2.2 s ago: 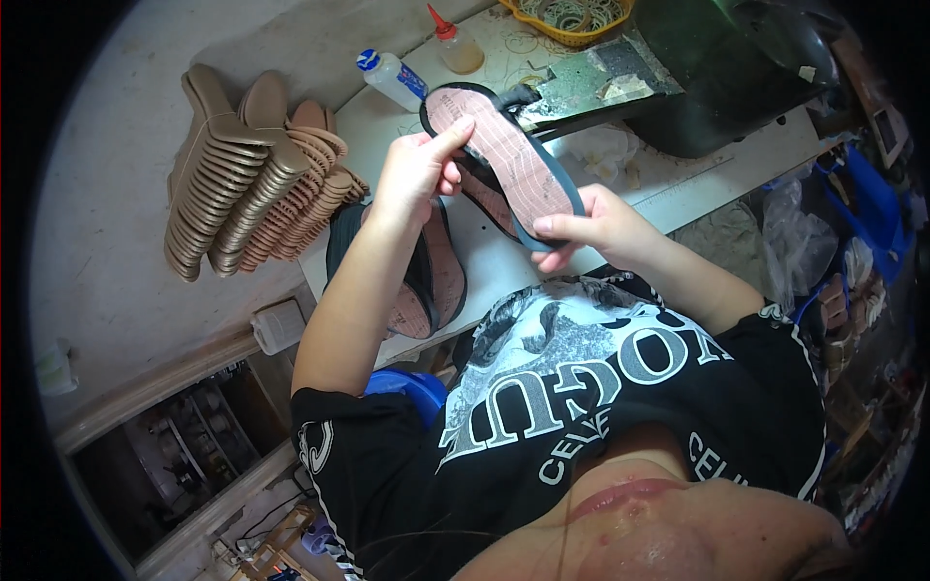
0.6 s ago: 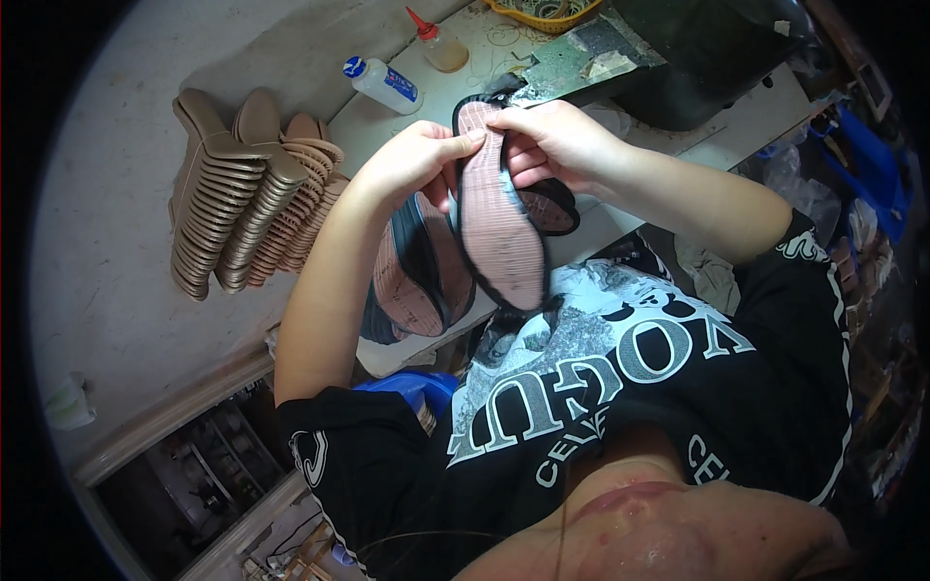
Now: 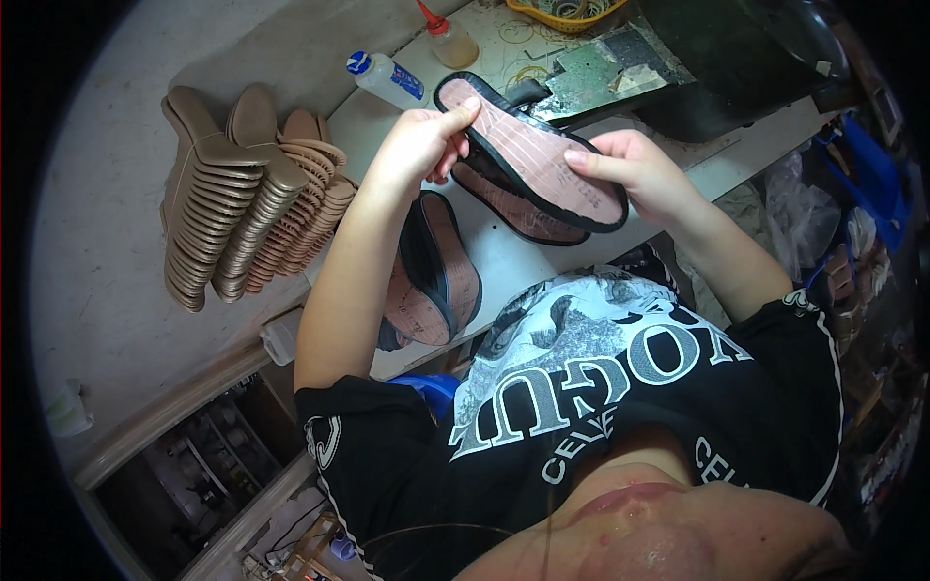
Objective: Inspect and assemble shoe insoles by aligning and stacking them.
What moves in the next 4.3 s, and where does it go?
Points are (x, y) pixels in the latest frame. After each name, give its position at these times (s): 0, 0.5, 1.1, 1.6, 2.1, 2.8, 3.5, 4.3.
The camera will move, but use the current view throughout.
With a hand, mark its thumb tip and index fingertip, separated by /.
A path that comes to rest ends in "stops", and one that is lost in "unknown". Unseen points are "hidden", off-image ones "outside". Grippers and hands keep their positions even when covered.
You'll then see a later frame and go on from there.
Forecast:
pink insole with dark edging: (530, 154) (485, 224) (511, 234) stops
pink insole with dark edging: (453, 264) (453, 264) (452, 232) (390, 232) (516, 214) (452, 190) (504, 155) (490, 144)
left hand: (477, 98)/(461, 148) (441, 239)/(402, 217) (463, 260)/(423, 220) (391, 242)/(388, 211) (484, 192)/(492, 173) (428, 134)/(420, 119) (483, 88)/(451, 101) (491, 130)/(489, 104)
right hand: (571, 157)/(563, 177) (527, 237)/(518, 204) (517, 280)/(507, 263) (486, 255)/(490, 215) (514, 212)/(507, 225) (510, 237)/(501, 232) (547, 203)/(532, 202) (512, 152)/(494, 173)

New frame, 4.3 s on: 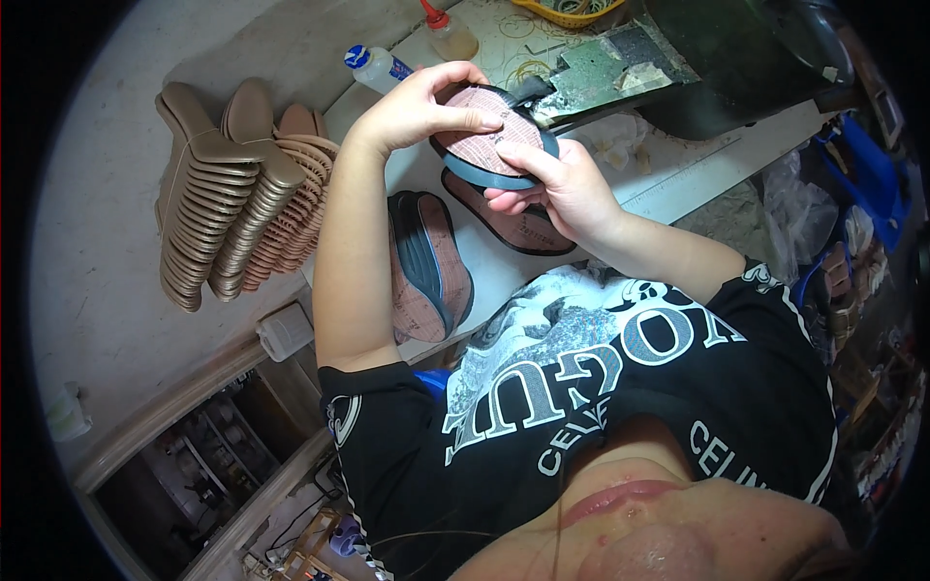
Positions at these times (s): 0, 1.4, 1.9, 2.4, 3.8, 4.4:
pink insole with dark edging: (491, 138) (530, 190) (516, 165) (495, 129) (544, 188) (515, 151)
left hand: (492, 124)/(489, 97) (498, 142)/(477, 180) (475, 116)/(451, 144) (454, 79)/(415, 57) (511, 126)/(481, 178) (458, 97)/(452, 146)
right hand: (513, 147)/(494, 167) (527, 168)/(528, 177) (563, 231)/(554, 236) (536, 156)/(519, 167) (535, 129)/(530, 148) (543, 156)/(528, 168)

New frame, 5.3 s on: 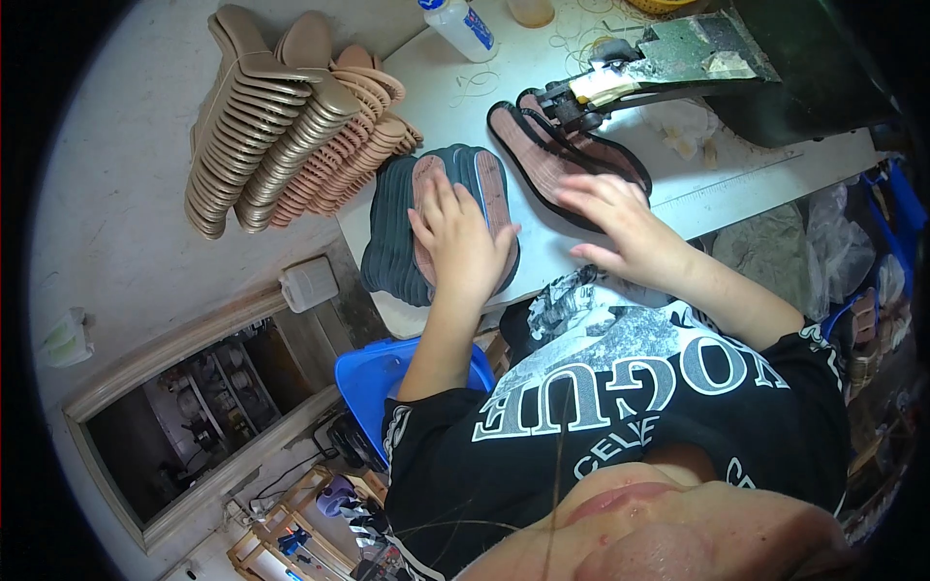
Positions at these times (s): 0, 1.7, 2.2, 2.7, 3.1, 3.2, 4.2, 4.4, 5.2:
pink insole with dark edging: (494, 200) (541, 177) (574, 141) (565, 123) (606, 108) (606, 105) (565, 89) (549, 91) (618, 163)
left hand: (501, 219)/(455, 179) (508, 174)/(508, 153) (580, 128)/(572, 110) (557, 71)/(530, 67) (583, 43)/(544, 54) (585, 41)/(544, 52) (571, 73)/(546, 59) (561, 71)/(534, 65) (606, 106)/(588, 149)
right hand: (584, 245)/(569, 190) (583, 240)/(565, 239) (609, 193)/(612, 212) (615, 191)/(592, 183) (643, 166)/(619, 153) (641, 172)/(618, 159) (613, 102)/(582, 100) (614, 93)/(583, 104) (626, 136)/(613, 144)

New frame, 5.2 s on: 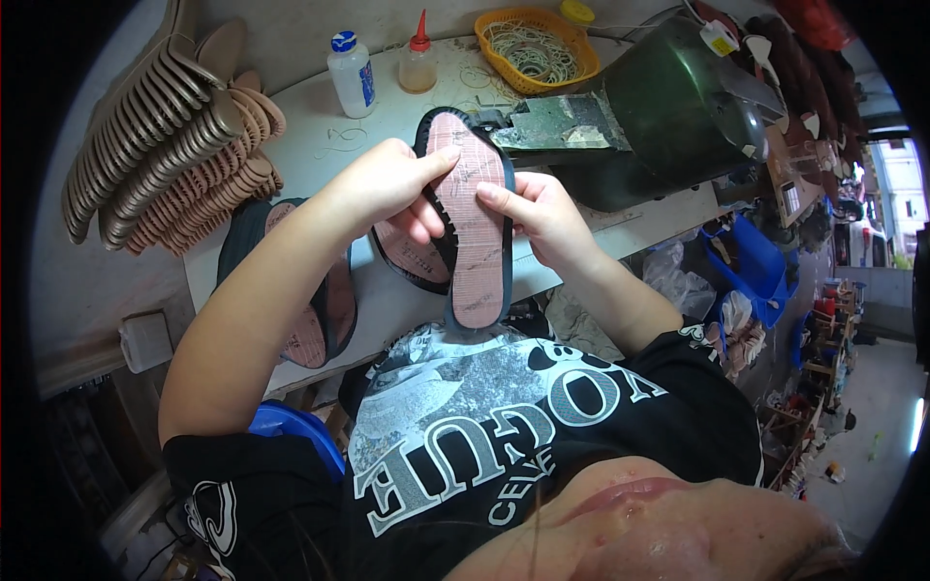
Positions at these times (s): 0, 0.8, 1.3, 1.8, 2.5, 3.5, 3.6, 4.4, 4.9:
pink insole with dark edging: (471, 215) (463, 163) (457, 141) (427, 130) (474, 219) (383, 228) (383, 231) (401, 259) (401, 259)
pink insole with dark edging: (340, 298) (340, 298) (340, 298) (340, 298) (340, 298) (340, 298) (345, 247) (315, 217) (400, 214)
left hand: (468, 163)/(442, 204) (435, 116)/(404, 147) (453, 137)/(440, 123) (429, 133)/(405, 126) (463, 156)/(426, 189) (348, 290)/(319, 246) (350, 291)/(327, 248) (300, 238)/(303, 251) (323, 243)/(359, 214)
right hand: (482, 190)/(467, 200) (481, 228)/(468, 241) (476, 159)/(454, 173) (474, 143)/(444, 178) (493, 162)/(475, 191) (418, 266)/(408, 243) (420, 270)/(409, 250) (378, 280)/(377, 220) (446, 300)/(456, 277)

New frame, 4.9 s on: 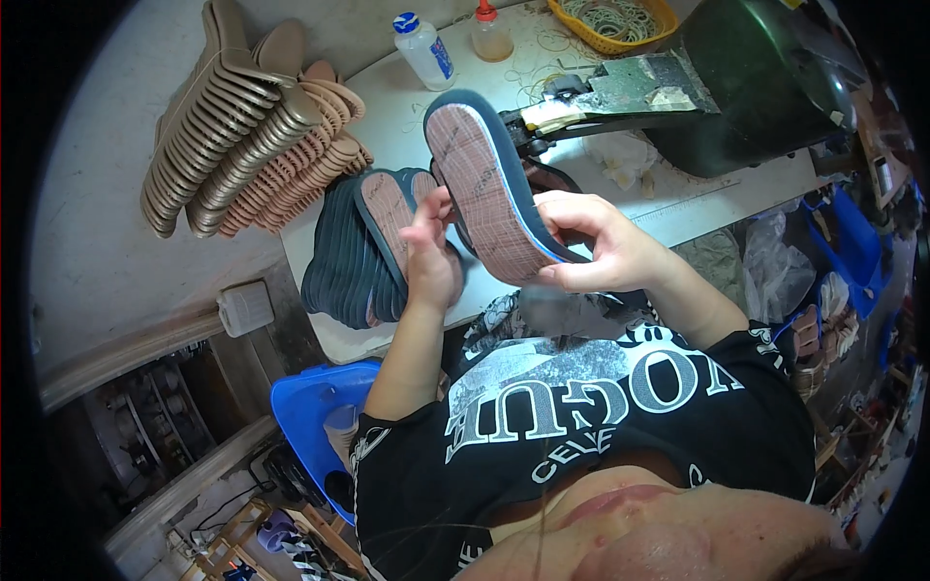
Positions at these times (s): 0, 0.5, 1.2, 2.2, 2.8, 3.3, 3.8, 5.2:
pink insole with dark edging: (491, 192) (541, 187) (530, 141) (552, 113) (540, 88) (513, 124) (554, 188) (551, 100)
left hand: (416, 223)/(453, 189) (514, 193)/(502, 152) (507, 107)/(483, 92) (516, 67)/(467, 77) (536, 124)/(516, 112) (519, 109)/(486, 116) (536, 108)/(508, 156) (514, 93)/(508, 55)
right hand: (541, 278)/(552, 255) (547, 238)/(529, 242) (552, 222)/(534, 218) (560, 191)/(539, 199) (563, 129)/(531, 156) (554, 109)/(525, 139) (552, 155)/(539, 169) (564, 159)/(541, 172)

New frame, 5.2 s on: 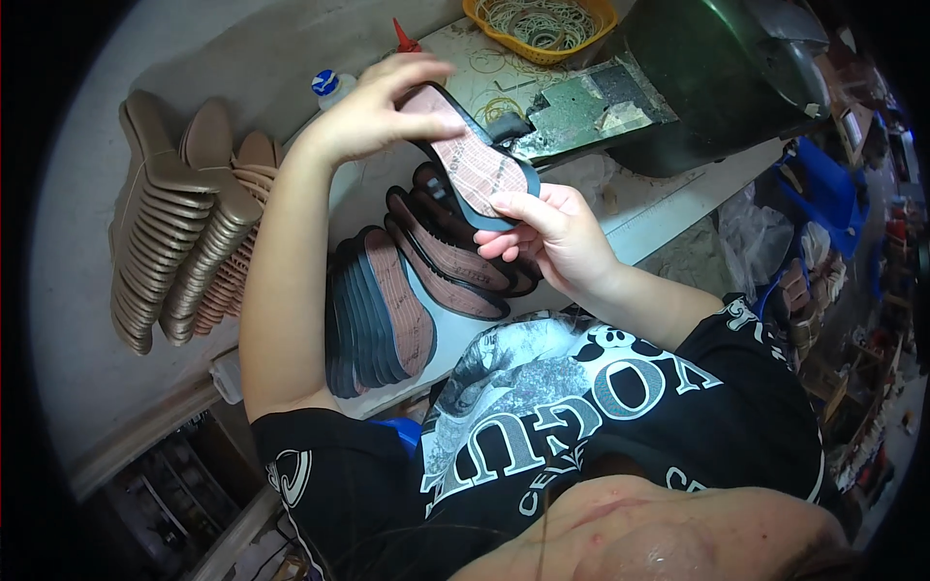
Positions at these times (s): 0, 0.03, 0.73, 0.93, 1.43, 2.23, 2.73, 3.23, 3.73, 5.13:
pink insole with dark edging: (469, 160) (472, 163) (446, 187) (425, 220) (529, 224) (453, 256) (445, 241) hidden hidden (459, 274)
pink insole with dark edging: (401, 302) (401, 302) (401, 302) (401, 302) (401, 302) (401, 302) (396, 295) (407, 278) (457, 292) (472, 172)
left hand: (445, 131)/(433, 87) (456, 145)/(466, 92) (465, 172)/(437, 180) (471, 162)/(446, 178) (490, 153)/(456, 211) (313, 185)/(320, 186) (403, 291)/(381, 281) (384, 290)/(379, 291) (449, 252)/(462, 233) (443, 99)/(424, 120)
right hand: (504, 196)/(485, 212) (505, 194)/(484, 210) (516, 151)/(488, 185) (510, 144)/(486, 170) (538, 200)/(523, 219) (490, 268)/(484, 272) (492, 275)/(478, 244) (444, 311)/(429, 270) (483, 297)/(457, 295) (508, 233)/(488, 245)

